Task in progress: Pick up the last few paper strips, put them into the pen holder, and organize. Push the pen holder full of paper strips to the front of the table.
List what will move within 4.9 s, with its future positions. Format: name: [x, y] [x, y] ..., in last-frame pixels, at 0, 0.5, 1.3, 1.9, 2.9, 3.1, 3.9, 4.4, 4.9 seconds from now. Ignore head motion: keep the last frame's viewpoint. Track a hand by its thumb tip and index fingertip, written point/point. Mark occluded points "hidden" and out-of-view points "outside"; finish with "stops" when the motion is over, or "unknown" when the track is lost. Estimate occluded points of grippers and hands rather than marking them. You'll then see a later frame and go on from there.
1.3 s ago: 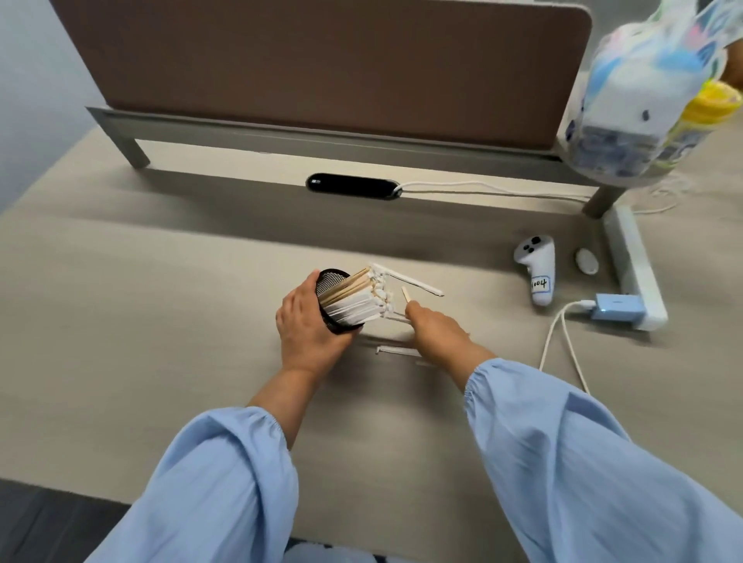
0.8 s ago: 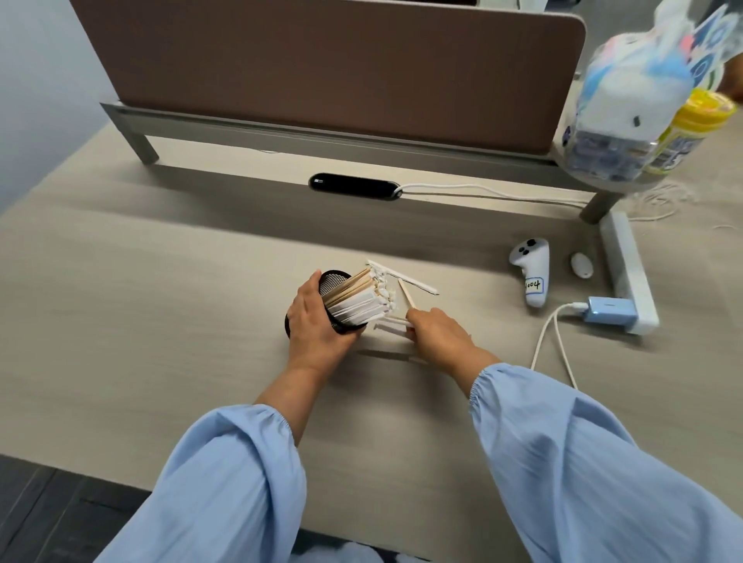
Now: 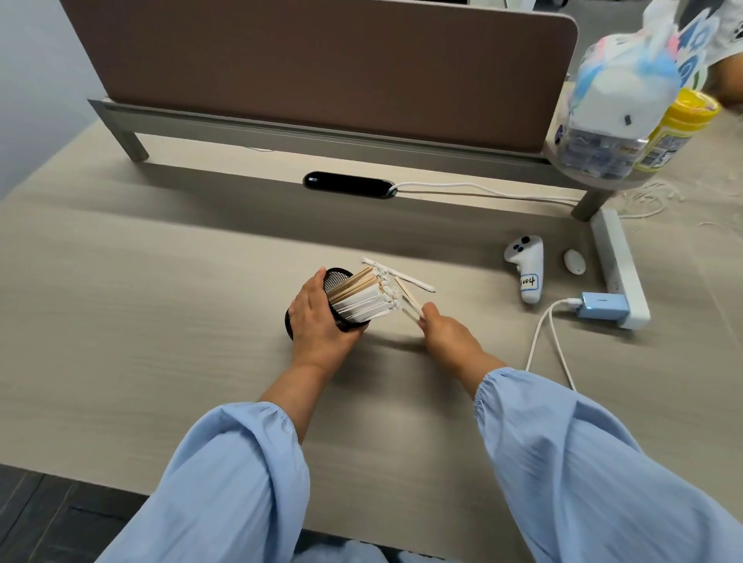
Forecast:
black mesh pen holder with paper strips: [339, 301] [332, 285] [302, 249] [282, 235] [222, 231] [214, 232] [217, 222] [197, 228] [145, 184]
small bunch of paper strips: [410, 303] [399, 288] [380, 239] [319, 199] [210, 176] [218, 199] hidden hidden hidden
left hand: [364, 321]/[321, 270] [356, 304]/[313, 254] [329, 264]/[287, 226] [302, 253]/[272, 212] [245, 255]/[221, 197] [232, 261]/[211, 203] [241, 247]/[203, 191] [189, 243]/[185, 210] [135, 196]/[129, 163]
right hand: [421, 322]/[428, 325] [412, 299]/[415, 295] [395, 255]/[393, 253] [302, 171]/[284, 193] [204, 151]/[217, 115] [224, 169]/[222, 162] [217, 175]/[248, 154] [184, 245]/[201, 189] [130, 195]/[162, 167]

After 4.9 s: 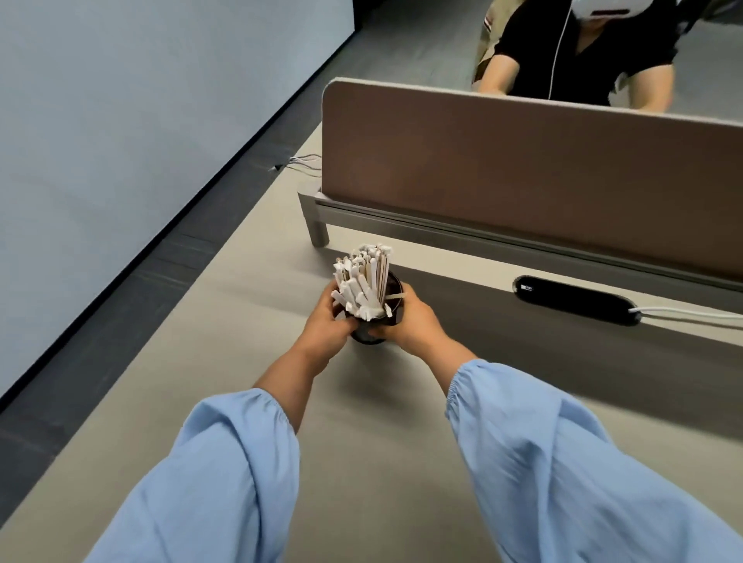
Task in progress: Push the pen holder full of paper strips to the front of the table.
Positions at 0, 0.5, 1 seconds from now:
black mesh pen holder with paper strips: [371, 309] [347, 281] [342, 283]
left hand: [360, 324]/[352, 280] [339, 291]/[336, 260] [314, 305]/[306, 272]
right hand: [363, 329]/[385, 284] [349, 295]/[361, 271] [381, 325]/[405, 272]

